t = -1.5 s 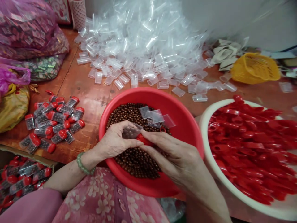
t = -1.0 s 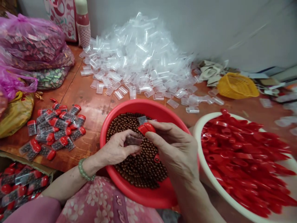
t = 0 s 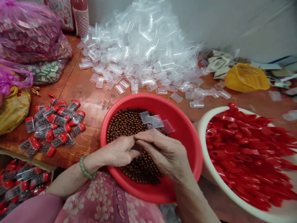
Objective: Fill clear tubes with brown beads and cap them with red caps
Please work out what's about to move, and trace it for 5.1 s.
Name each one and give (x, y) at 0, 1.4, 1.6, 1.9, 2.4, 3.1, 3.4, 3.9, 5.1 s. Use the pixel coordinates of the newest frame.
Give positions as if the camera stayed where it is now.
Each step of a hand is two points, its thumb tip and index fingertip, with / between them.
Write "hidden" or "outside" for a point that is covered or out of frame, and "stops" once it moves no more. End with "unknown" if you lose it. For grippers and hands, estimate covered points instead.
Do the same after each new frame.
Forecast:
clear plastic tube: (136, 147) (130, 143) (131, 140) (128, 147) (132, 143) (130, 145) (129, 148) hidden (53, 121)
red cap: hidden (130, 136) (130, 132) (133, 138) (138, 132) (133, 135) (131, 139) hidden (57, 115)
clear plastic tube: (145, 117) (145, 117) (145, 117) (145, 117) (145, 117) (145, 117) (145, 117) (145, 117) (122, 126)
left hand: (140, 154)/(147, 150) (152, 157)/(142, 152) (145, 136)/(142, 146) (128, 126)/(134, 136) (124, 120)/(142, 135) (132, 126)/(132, 140) (130, 129)/(130, 143) (87, 113)/(90, 111) (111, 125)/(121, 119)
right hand: (139, 143)/(135, 138) (128, 149)/(132, 126) (128, 146)/(134, 122) (125, 149)/(127, 128) (125, 148)/(133, 125) (125, 149)/(129, 130) (125, 150)/(127, 131) (141, 132)/(141, 122) (127, 136)/(122, 133)

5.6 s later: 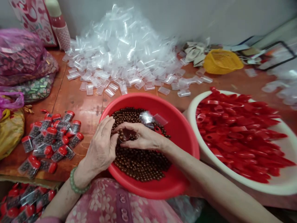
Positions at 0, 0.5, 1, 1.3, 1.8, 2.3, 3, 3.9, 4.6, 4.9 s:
clear plastic tube: (121, 135) (131, 139) (128, 136) (129, 137) (127, 138) (130, 136) (134, 143) (122, 136) (124, 138) (128, 144)
red cap: (163, 142) (163, 142) (163, 142) (163, 142) (163, 142) (163, 142) (154, 142) (137, 140) (138, 136) (143, 133)
left hand: (115, 135)/(118, 120) (133, 143)/(137, 129) (131, 143)/(135, 131) (132, 144)/(138, 133) (135, 145)/(136, 138) (136, 143)/(134, 136) (141, 150)/(140, 145) (138, 137)/(132, 134) (141, 141)/(137, 141) (150, 151)/(139, 147)
right hand: (122, 144)/(115, 134) (132, 147)/(125, 134) (131, 145)/(131, 136) (133, 145)/(142, 139) (130, 146)/(135, 138) (151, 137)/(152, 134) (158, 144)/(155, 145) (140, 149)/(135, 144) (140, 142)/(141, 135) (144, 135)/(144, 131)

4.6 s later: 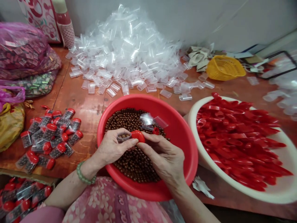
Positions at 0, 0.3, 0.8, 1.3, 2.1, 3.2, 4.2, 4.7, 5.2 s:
clear plastic tube: (124, 138) (128, 143) (126, 144) (126, 144) (126, 148) (77, 125) stops
red cap: (137, 136) (143, 134) (128, 136) (127, 137) (127, 135) (78, 119) stops
clear plastic tube: hidden hidden hidden (143, 121) (143, 121) (144, 116) (128, 140) (127, 140) (121, 140)
left hand: (140, 141)/(136, 142) (149, 151)/(138, 147) (143, 155)/(134, 151) (143, 156)/(132, 154) (133, 139)/(133, 150) (69, 122)/(69, 112) (119, 136)/(123, 136) (119, 136)/(123, 136) (118, 142)/(120, 122)
right hand: (139, 142)/(141, 136) (144, 135)/(144, 132) (131, 138)/(129, 133) (131, 142)/(127, 138) (122, 149)/(122, 131) (141, 120)/(143, 114) (127, 151)/(125, 141) (132, 146)/(129, 148) (120, 149)/(116, 138)

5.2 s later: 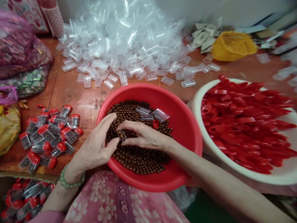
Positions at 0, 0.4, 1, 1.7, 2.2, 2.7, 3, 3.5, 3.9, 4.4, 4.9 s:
clear plastic tube: (122, 135) (130, 137) (131, 130) (126, 130) (126, 133) (127, 130) (128, 132) (127, 133) (125, 132) (130, 138) (129, 137)
red cap: (155, 125) (156, 128) (157, 132) (145, 132) (150, 130) (144, 135) (145, 139) (139, 139) (133, 139) (150, 127) (152, 128)
left hand: (118, 138)/(119, 116) (134, 142)/(136, 126) (135, 137)/(138, 130) (139, 135)/(135, 130) (145, 148)/(138, 129) (144, 137)/(139, 133) (143, 136)/(138, 136) (143, 141)/(139, 138) (149, 139)/(133, 136) (148, 145)/(139, 141) (150, 146)/(139, 142)
right hand: (121, 144)/(116, 133) (133, 144)/(128, 141) (159, 130)/(159, 131) (156, 135)/(152, 130) (154, 134)/(150, 133) (148, 142)/(138, 139) (153, 146)/(138, 138) (142, 142)/(136, 128) (135, 144)/(133, 131) (148, 130)/(145, 118) (150, 131)/(147, 122)

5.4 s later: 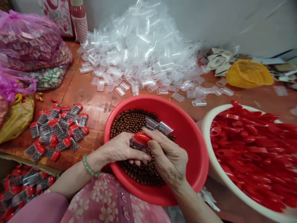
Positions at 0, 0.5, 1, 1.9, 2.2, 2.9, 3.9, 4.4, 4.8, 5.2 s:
clear plastic tube: (138, 145) (132, 140) (133, 145) (139, 140) (137, 138) (132, 138) (123, 147) (88, 130) (66, 119) (66, 119)
red cap: (142, 138) (134, 134) (130, 131) (142, 132) (142, 131) (135, 126) (124, 138) (89, 122) (66, 112) (66, 112)
clear plastic tube: hidden hidden hidden hidden hidden hidden (160, 123) (150, 118) (150, 125) (148, 138)
left hand: (155, 161)/(144, 158) (154, 149)/(146, 153) (144, 135)/(148, 139) (142, 137)/(143, 145) (144, 139)/(144, 145) (133, 129)/(139, 143) (125, 128)/(135, 136) (70, 113)/(69, 105) (131, 138)/(132, 133) (131, 139)/(130, 138)
right hand: (146, 140)/(140, 131) (131, 160)/(137, 129) (126, 150)/(131, 128) (139, 139)/(141, 130) (144, 133)/(144, 132) (125, 142)/(134, 123) (128, 149)/(125, 130) (150, 118)/(149, 117) (152, 134)/(148, 133) (152, 141)/(146, 137)

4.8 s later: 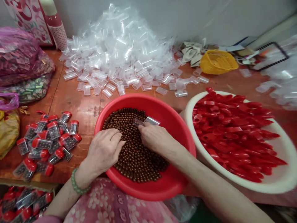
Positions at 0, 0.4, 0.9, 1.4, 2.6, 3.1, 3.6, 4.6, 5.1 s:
clear plastic tube: (139, 123) (139, 136) (131, 142) (120, 144) (128, 140) (130, 142) (137, 138) (143, 122) (143, 143)
handful of red caps: hidden hidden hidden hidden hidden (227, 119) (209, 128) (161, 151) (161, 151)
left hand: (121, 141)/(121, 135) (122, 142)/(121, 140) (121, 141)/(121, 140) (122, 154)/(120, 127) (129, 143)/(127, 134) (132, 144)/(130, 136) (144, 142)/(141, 138) (148, 127)/(149, 124) (148, 152)/(149, 146)
right hand: (142, 132)/(139, 131) (144, 138)/(138, 136) (137, 147)/(132, 150) (121, 150)/(119, 145) (210, 118)/(232, 105) (207, 121)/(219, 117) unknown

